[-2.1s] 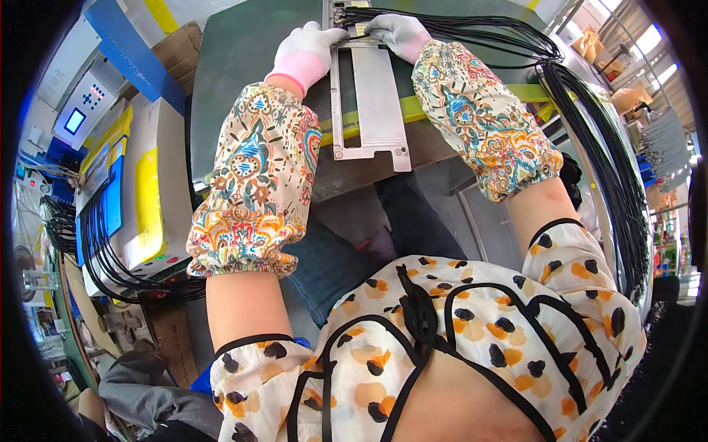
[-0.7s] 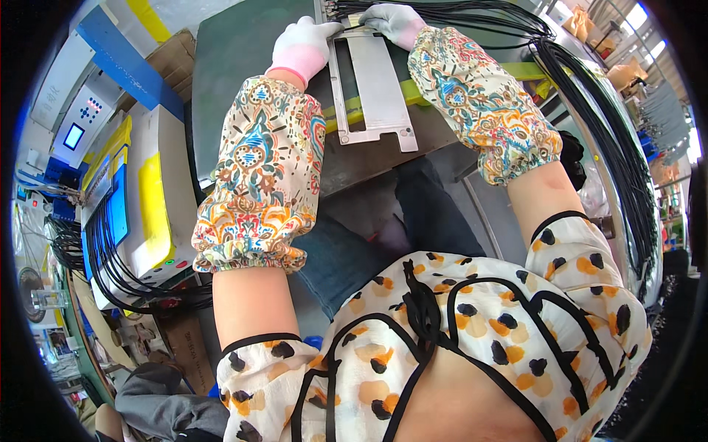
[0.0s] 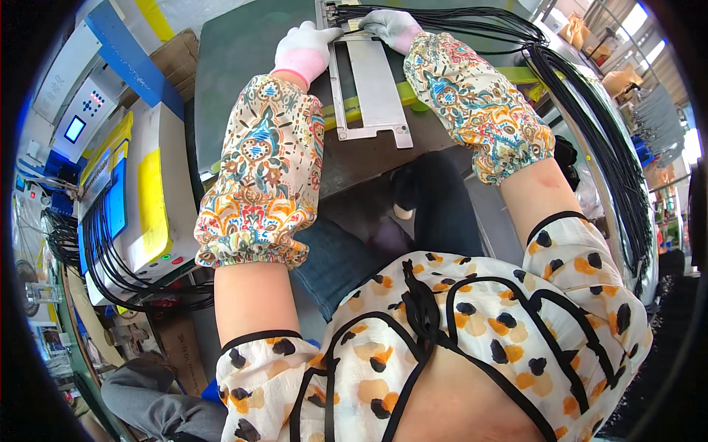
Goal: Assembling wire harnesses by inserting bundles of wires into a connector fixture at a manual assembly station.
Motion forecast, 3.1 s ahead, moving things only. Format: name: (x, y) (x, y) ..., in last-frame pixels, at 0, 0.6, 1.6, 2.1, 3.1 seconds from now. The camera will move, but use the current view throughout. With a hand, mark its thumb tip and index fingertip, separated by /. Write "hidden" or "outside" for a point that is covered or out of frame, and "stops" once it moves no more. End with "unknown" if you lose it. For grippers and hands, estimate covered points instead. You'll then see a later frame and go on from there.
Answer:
left hand: (319, 41)/(339, 31) (320, 41)/(342, 31) (314, 42)/(335, 31) (315, 44)/(335, 34) (313, 66)/(315, 54)
right hand: (364, 27)/(359, 24) (367, 28)/(361, 24) (359, 28)/(354, 23) (358, 29)/(355, 23) (359, 54)/(352, 48)

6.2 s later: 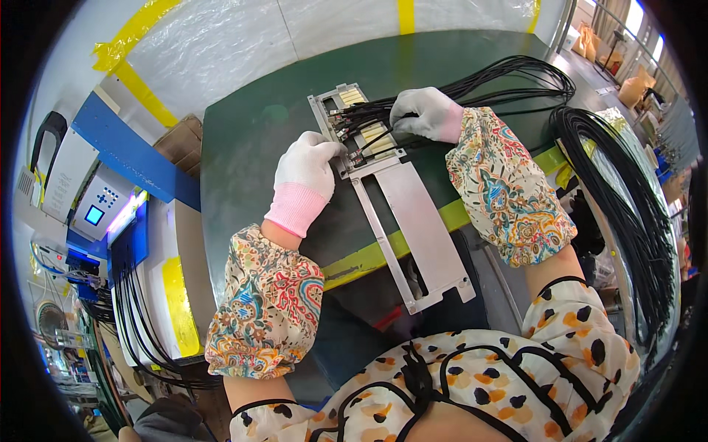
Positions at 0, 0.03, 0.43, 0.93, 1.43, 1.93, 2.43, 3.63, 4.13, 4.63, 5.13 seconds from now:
left hand: (320, 156)/(338, 149) (320, 156)/(338, 149) (320, 159)/(339, 151) (351, 161)/(368, 149) (320, 145)/(330, 132) (332, 133)/(327, 135) (338, 134)/(339, 147) (349, 134)/(347, 139) (344, 135)/(339, 141) (321, 140)/(327, 135) (343, 153)/(357, 147)
right hand: (400, 129)/(395, 122) (400, 129)/(395, 122) (398, 133)/(394, 126) (398, 143)/(390, 136) (391, 119)/(392, 115) (400, 116)/(398, 112) (392, 122)/(386, 111) (373, 135)/(373, 130) (374, 138)/(367, 126) (384, 136)/(379, 128) (382, 143)/(376, 136)

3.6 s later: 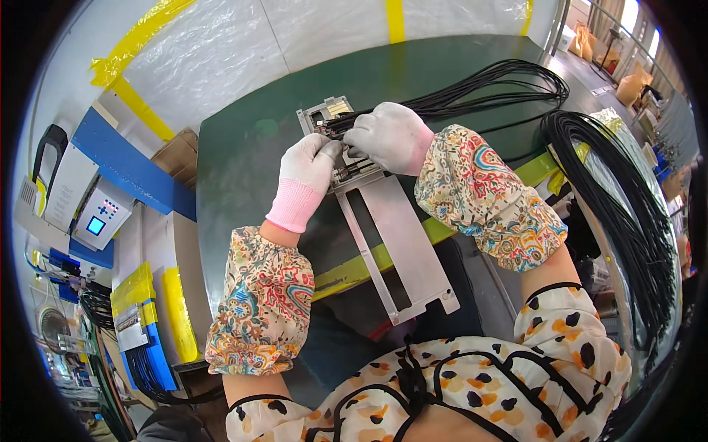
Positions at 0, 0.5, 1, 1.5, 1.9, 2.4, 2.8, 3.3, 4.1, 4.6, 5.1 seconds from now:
left hand: (338, 145)/(337, 150) (334, 146)/(330, 152) (312, 152)/(319, 146) (334, 164)/(348, 158) (336, 169)/(352, 157) (322, 156)/(332, 140) (313, 145)/(310, 142) (325, 140)/(321, 139) (333, 152)/(328, 149) (332, 150)/(327, 146) (336, 152)/(328, 152)
right hand: (363, 146)/(362, 141) (363, 149)/(356, 137) (374, 146)/(370, 139) (373, 152)/(367, 146) (384, 149)/(362, 150) (372, 129)/(372, 122) (378, 122)/(380, 121) (374, 130)/(372, 123) (371, 130)/(369, 121) (372, 130)/(369, 120) (370, 132)/(364, 124)

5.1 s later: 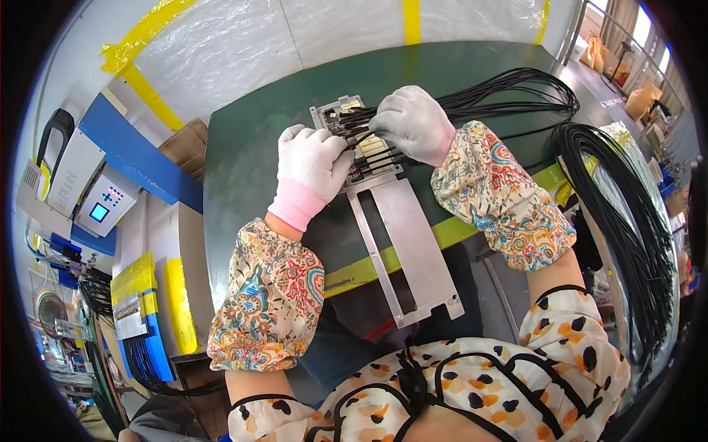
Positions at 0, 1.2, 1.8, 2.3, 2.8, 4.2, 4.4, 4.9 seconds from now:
left hand: (347, 152)/(339, 152) (336, 142)/(335, 142) (318, 144)/(328, 139) (335, 153)/(352, 148) (352, 161)/(367, 153) (343, 130)/(343, 145) (347, 133)/(337, 142) (334, 133)/(336, 149)
right hand: (381, 134)/(377, 125) (397, 132)/(387, 125) (383, 136)/(380, 130) (382, 142)/(378, 135) (389, 122)/(384, 121) (367, 141)/(356, 126) (361, 141)/(353, 135) (375, 130)/(367, 124)

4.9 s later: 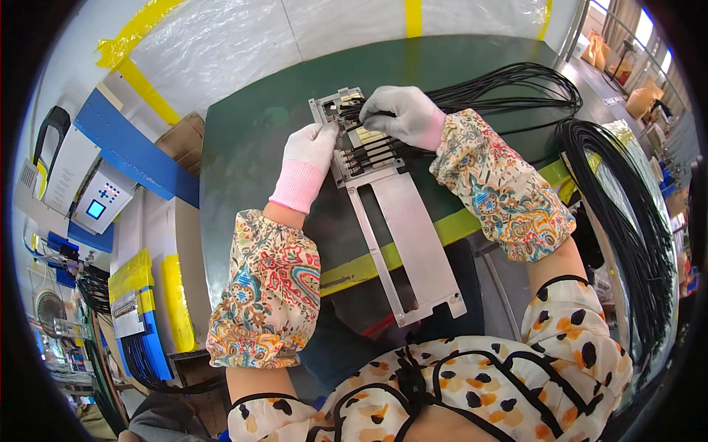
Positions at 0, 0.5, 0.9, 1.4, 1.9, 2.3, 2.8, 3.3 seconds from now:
left hand: (332, 126)/(335, 142) (321, 141)/(327, 132) (337, 143)/(340, 126) (343, 152)/(351, 140) (341, 136)/(337, 135) (341, 125)/(337, 129) (308, 127)/(317, 124) (326, 143)/(345, 133)
right hand: (374, 122)/(366, 116) (371, 131)/(370, 127) (371, 133)/(368, 127) (392, 129)/(383, 125) (391, 117)/(387, 114) (359, 132)/(353, 117) (372, 126)/(368, 120) (366, 127)/(362, 123)

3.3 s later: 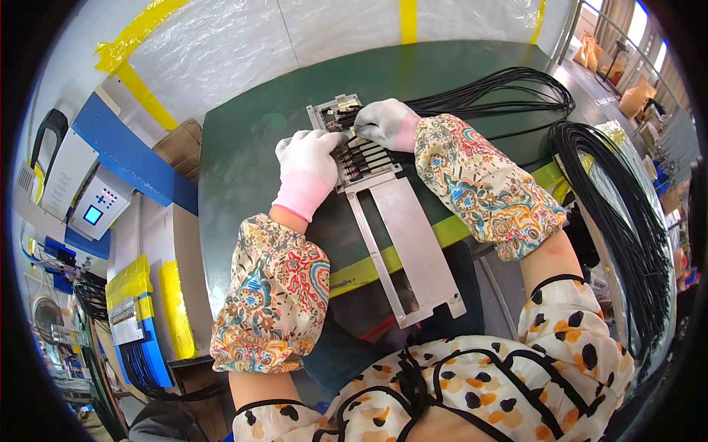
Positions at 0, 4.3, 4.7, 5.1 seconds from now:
left hand: (324, 150)/(342, 140) (320, 122)/(319, 131) (311, 128)/(323, 121) (330, 143)/(346, 134)
right hand: (362, 133)/(358, 129) (363, 120)/(360, 113) (368, 126)/(363, 122) (365, 129)/(357, 124)

